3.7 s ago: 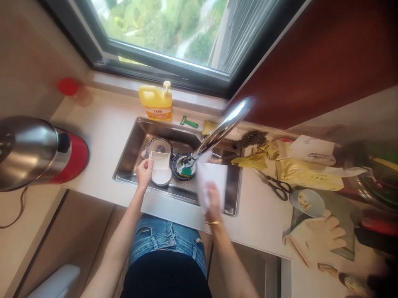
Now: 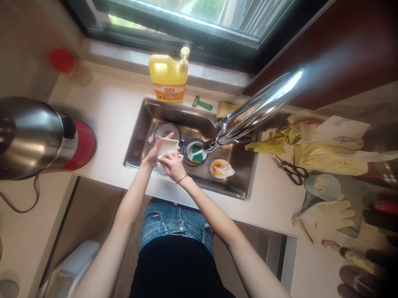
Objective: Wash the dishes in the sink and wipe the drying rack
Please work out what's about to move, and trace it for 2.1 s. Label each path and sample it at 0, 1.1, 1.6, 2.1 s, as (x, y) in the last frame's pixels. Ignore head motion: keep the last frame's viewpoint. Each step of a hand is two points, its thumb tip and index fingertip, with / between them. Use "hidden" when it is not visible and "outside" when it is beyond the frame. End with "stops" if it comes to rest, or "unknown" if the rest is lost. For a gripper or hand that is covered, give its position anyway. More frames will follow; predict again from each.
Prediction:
small white square tray: (167, 148) (162, 145) (181, 153) (191, 153)
white paper towel: (165, 164) (168, 156) (187, 146) hidden
left hand: (159, 133)/(173, 135) (149, 130)/(165, 130) unknown
right hand: (160, 162)/(156, 161) (160, 159)/(157, 159) (183, 142)/(182, 143) unknown

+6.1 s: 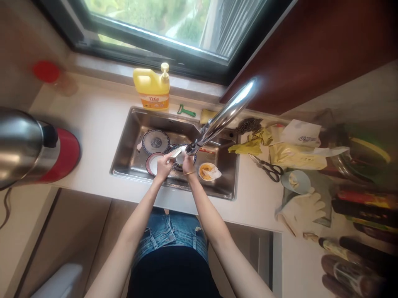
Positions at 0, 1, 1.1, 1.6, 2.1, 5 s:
small white square tray: (177, 152) (169, 155) (164, 155) (157, 156) (144, 161) (146, 165)
white paper towel: (187, 152) (182, 157) (179, 157) (168, 164) (167, 159) (169, 159)
left hand: (174, 159)/(176, 155) (169, 159)/(171, 155) (165, 158)/(168, 155) (161, 160)/(162, 156) (138, 161)/(141, 159) (149, 167)/(146, 162)
right hand: (185, 147)/(180, 148) (182, 156)/(186, 156) (178, 157)/(180, 156) (160, 163)/(162, 163) (162, 158)/(165, 156) (168, 145)/(166, 157)

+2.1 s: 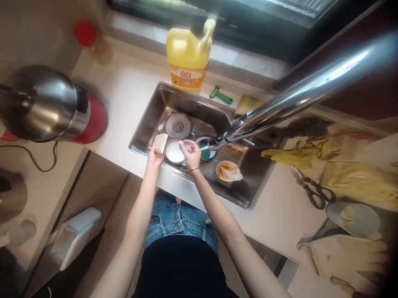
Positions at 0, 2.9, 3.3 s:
white paper towel: (185, 146) (186, 146) (165, 155)
left hand: (155, 142)/(158, 140) (164, 150)/(162, 144) (158, 144)/(160, 145)
right hand: (180, 144)/(183, 142) (189, 131)/(184, 143) (159, 153)/(160, 153)

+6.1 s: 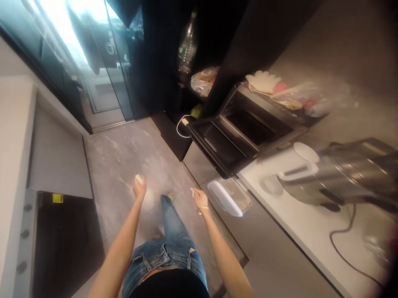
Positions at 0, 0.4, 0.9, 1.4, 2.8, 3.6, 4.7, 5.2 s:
small white square tray: (139, 179) (169, 136) (197, 117) hidden hidden hidden hidden hidden
white paper towel: (193, 193) (172, 151) (180, 149) (189, 147) (250, 188) hidden hidden hidden
left hand: (146, 180)/(147, 180) (167, 139)/(170, 139) (194, 118)/(195, 120) (182, 140)/(184, 143) (257, 143)/(254, 145) outside outside outside
right hand: (194, 193)/(190, 191) (172, 149)/(172, 150) unknown

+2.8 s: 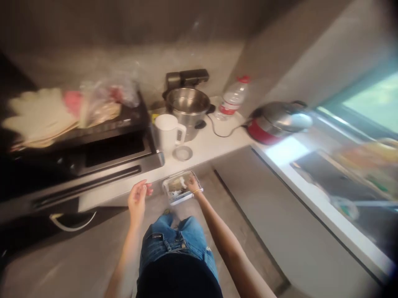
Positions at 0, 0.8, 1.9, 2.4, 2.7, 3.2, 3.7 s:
pink plastic spoon: hidden hidden (319, 166) (304, 165) (336, 172) outside outside
left hand: (146, 185)/(146, 181) (338, 208)/(327, 212) (347, 180)/(345, 181) (299, 169)/(296, 170) (322, 173)/(315, 174) outside outside
right hand: (183, 180)/(185, 177) (332, 217)/(323, 215) (371, 197)/(359, 193) (357, 199)/(352, 198) (350, 181)/(341, 184) outside outside

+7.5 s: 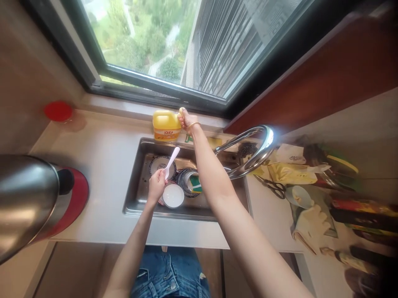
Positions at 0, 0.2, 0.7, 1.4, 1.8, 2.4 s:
pink plastic spoon: (172, 161) (171, 158) (188, 200) (238, 215) (235, 206) (220, 205)
left hand: (166, 170)/(168, 174) (166, 169)/(167, 174) (183, 205)/(179, 211) (222, 165)/(224, 167) (230, 188)/(232, 194) (227, 206)/(214, 215)
right hand: (182, 107)/(180, 116) (185, 120)/(179, 130) (204, 180)/(195, 197) (255, 204)/(249, 215) (249, 192)/(249, 203) (229, 182)/(228, 197)

